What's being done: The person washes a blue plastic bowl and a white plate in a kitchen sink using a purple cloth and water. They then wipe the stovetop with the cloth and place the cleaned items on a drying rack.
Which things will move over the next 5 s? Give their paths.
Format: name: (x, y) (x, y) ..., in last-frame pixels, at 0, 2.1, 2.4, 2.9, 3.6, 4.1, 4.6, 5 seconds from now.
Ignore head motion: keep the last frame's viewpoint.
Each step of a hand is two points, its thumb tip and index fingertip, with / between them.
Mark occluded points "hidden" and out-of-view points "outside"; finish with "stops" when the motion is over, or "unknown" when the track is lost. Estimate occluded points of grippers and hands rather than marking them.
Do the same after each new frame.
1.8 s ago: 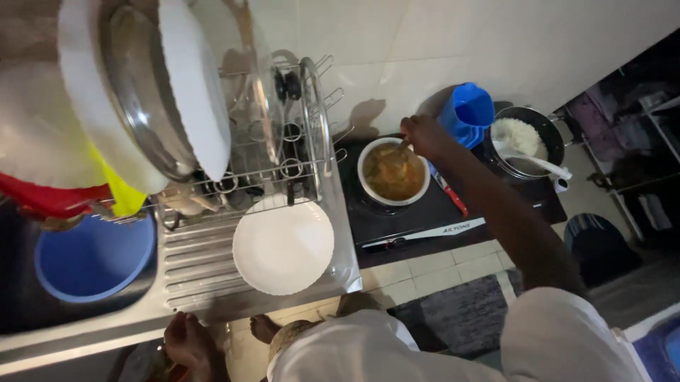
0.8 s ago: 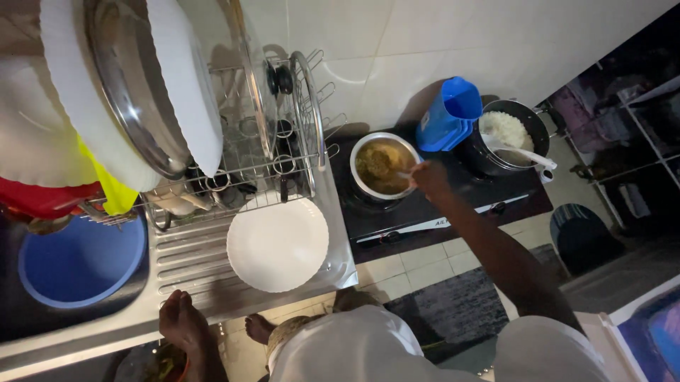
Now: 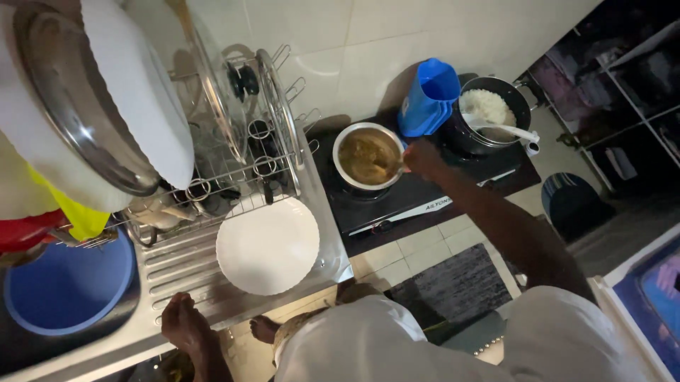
metal serving spoon: (389, 170) (391, 171) (316, 244) (313, 239) (283, 252) stops
blue plastic bowl: (70, 282) (70, 282) (70, 282) (95, 266) (23, 298) (40, 289) (2, 297) outside
left hand: (187, 297)/(181, 291) (172, 293)/(165, 290) (127, 316)/(119, 316) (57, 304)/(50, 316) outside (6, 313)/(2, 317) outside (7, 317)/outside
right hand: (408, 169)/(412, 164) (421, 192)/(422, 187) (358, 249)/(357, 245) (335, 261)/(337, 262) (96, 280)/(91, 273) (53, 305)/(58, 306) (136, 268)/(136, 268) (153, 261)/(155, 259)

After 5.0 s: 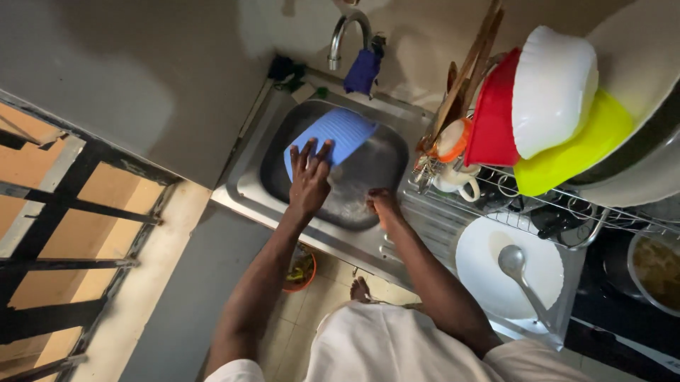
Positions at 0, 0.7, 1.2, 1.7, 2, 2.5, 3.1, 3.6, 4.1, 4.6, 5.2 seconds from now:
blue plastic bowl: (329, 141) (327, 140) (325, 151) (320, 153) (317, 156) (323, 151) (304, 161) (280, 154) (232, 251) (222, 266) (225, 246)
left hand: (323, 175)/(329, 161) (318, 185)/(316, 191) (319, 193)/(316, 193) (313, 194)/(311, 194) (311, 197)/(310, 196) (321, 201)/(319, 204) (314, 200)/(314, 199) (279, 194)/(276, 184) (233, 299)/(207, 299) (229, 323)/(207, 330) (226, 301)/(208, 306)
right hand: (370, 193)/(370, 192) (372, 190)/(372, 193) (371, 193)/(375, 196) (372, 195)/(374, 200) (372, 196)/(372, 197) (381, 168)/(383, 175) (353, 191)/(353, 186) (354, 143)/(347, 151) (344, 199)/(341, 199) (325, 185)/(323, 185) (325, 185)/(332, 173)

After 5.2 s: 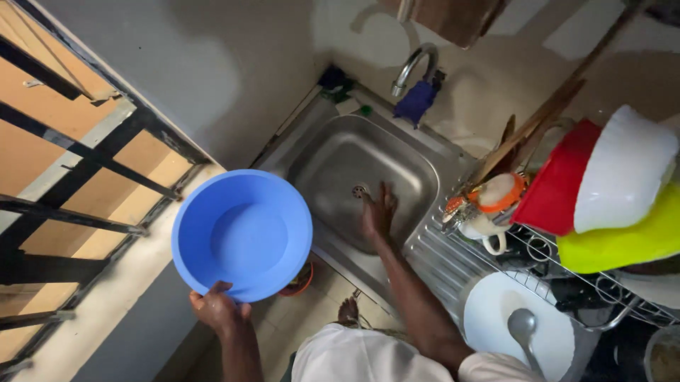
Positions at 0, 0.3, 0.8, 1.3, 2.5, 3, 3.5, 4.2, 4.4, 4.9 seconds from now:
blue plastic bowl: (242, 235) (260, 225) (320, 186) (358, 186) stops
purple cloth: (415, 102) (415, 102) (415, 102) (415, 102) (415, 102) (415, 102) (415, 102) (415, 102) (415, 102) (408, 85)
left hand: (230, 289)/(212, 289) (241, 267)/(226, 270) (297, 217)/(284, 216) (340, 207)/(322, 204) unknown
right hand: (349, 198)/(358, 188) (360, 203)/(353, 176) (384, 254)/(383, 244) (391, 292)/(391, 273) outside outside outside outside outside outside

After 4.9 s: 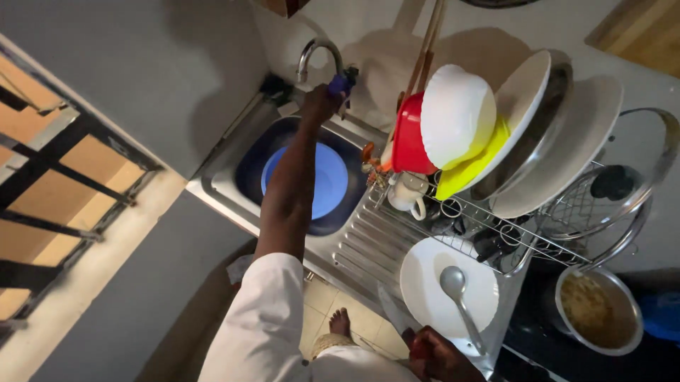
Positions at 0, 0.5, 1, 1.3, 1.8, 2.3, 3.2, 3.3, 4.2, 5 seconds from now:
red-handled knife: (402, 324) (332, 211) (295, 196) (303, 215) (323, 189) (281, 194) (310, 193) (308, 209) (377, 206) (366, 139)
purple cloth: (336, 87) (307, 163) (311, 213) (299, 196) (289, 196) (300, 208) (283, 246) (278, 252) (275, 244) (257, 251)
left hand: (346, 92)/(327, 90) (307, 158)/(308, 155) (316, 212)/(301, 214) (304, 189)/(288, 195) (279, 201)/(277, 191) (299, 209)/(299, 206) (275, 240)/(290, 236) (275, 241)/(288, 238) (271, 236)/(273, 229) (254, 244)/(258, 241)
right hand: (418, 352)/(418, 346) (353, 249)/(351, 259) (323, 234)/(326, 230) (327, 239)/(332, 235) (336, 226)/(342, 212) (308, 236)/(313, 226) (304, 219)/(319, 193) (298, 240)/(293, 218) (408, 204)/(430, 199) (372, 120)/(384, 107)

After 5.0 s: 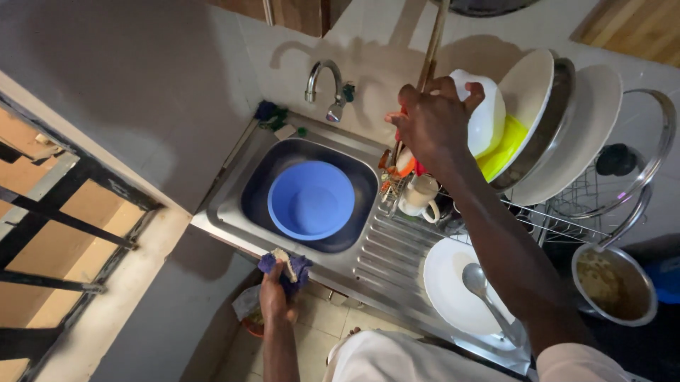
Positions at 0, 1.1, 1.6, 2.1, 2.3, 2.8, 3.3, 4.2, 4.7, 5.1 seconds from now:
red-handled knife: (397, 138) (399, 150) stops
purple cloth: (286, 268) (303, 265) (309, 263) (316, 264) (314, 267) (322, 263) (325, 262) (383, 266) (358, 276) (350, 271)
white scalloped bowl: (478, 112) (479, 116) (474, 132) (475, 133) (474, 125) (472, 122) (458, 134) stops
red plastic container: (422, 164) (422, 164) (477, 95) (480, 95) (446, 121) (440, 121) (437, 122) (427, 130) stops
left hand: (281, 262)/(283, 259) (299, 259)/(301, 255) (306, 258)/(309, 253) (313, 258)/(317, 260) (312, 258)/(313, 255) (321, 257)/(322, 253) (324, 253)/(324, 248) (363, 249)/(376, 253) (354, 284)/(342, 261) (374, 281)/(374, 277)
right hand: (395, 122)/(405, 108) (398, 125)/(407, 117) (409, 128)/(405, 132) (393, 152)/(406, 112) (414, 164)/(421, 115) (414, 153)/(445, 112) (412, 177)/(439, 126) (389, 264)/(391, 253) (383, 289)/(387, 275) (390, 272)/(388, 269)

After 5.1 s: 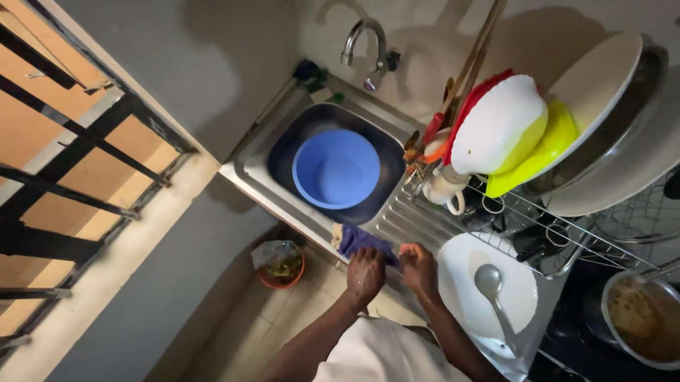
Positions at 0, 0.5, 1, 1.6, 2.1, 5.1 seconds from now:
purple cloth: (361, 243) (358, 244) (300, 216) (256, 187) (378, 245) (420, 250)
left hand: (383, 258)/(384, 254) (325, 232)/(322, 221) (331, 219)/(310, 200) (288, 185)/(267, 172) (399, 256)/(381, 230) (436, 250)/(418, 239)
right hand: (400, 252)/(399, 249) (400, 252)/(397, 250) (400, 256)/(396, 251) (398, 266)/(395, 259) (392, 269)/(389, 262) outside

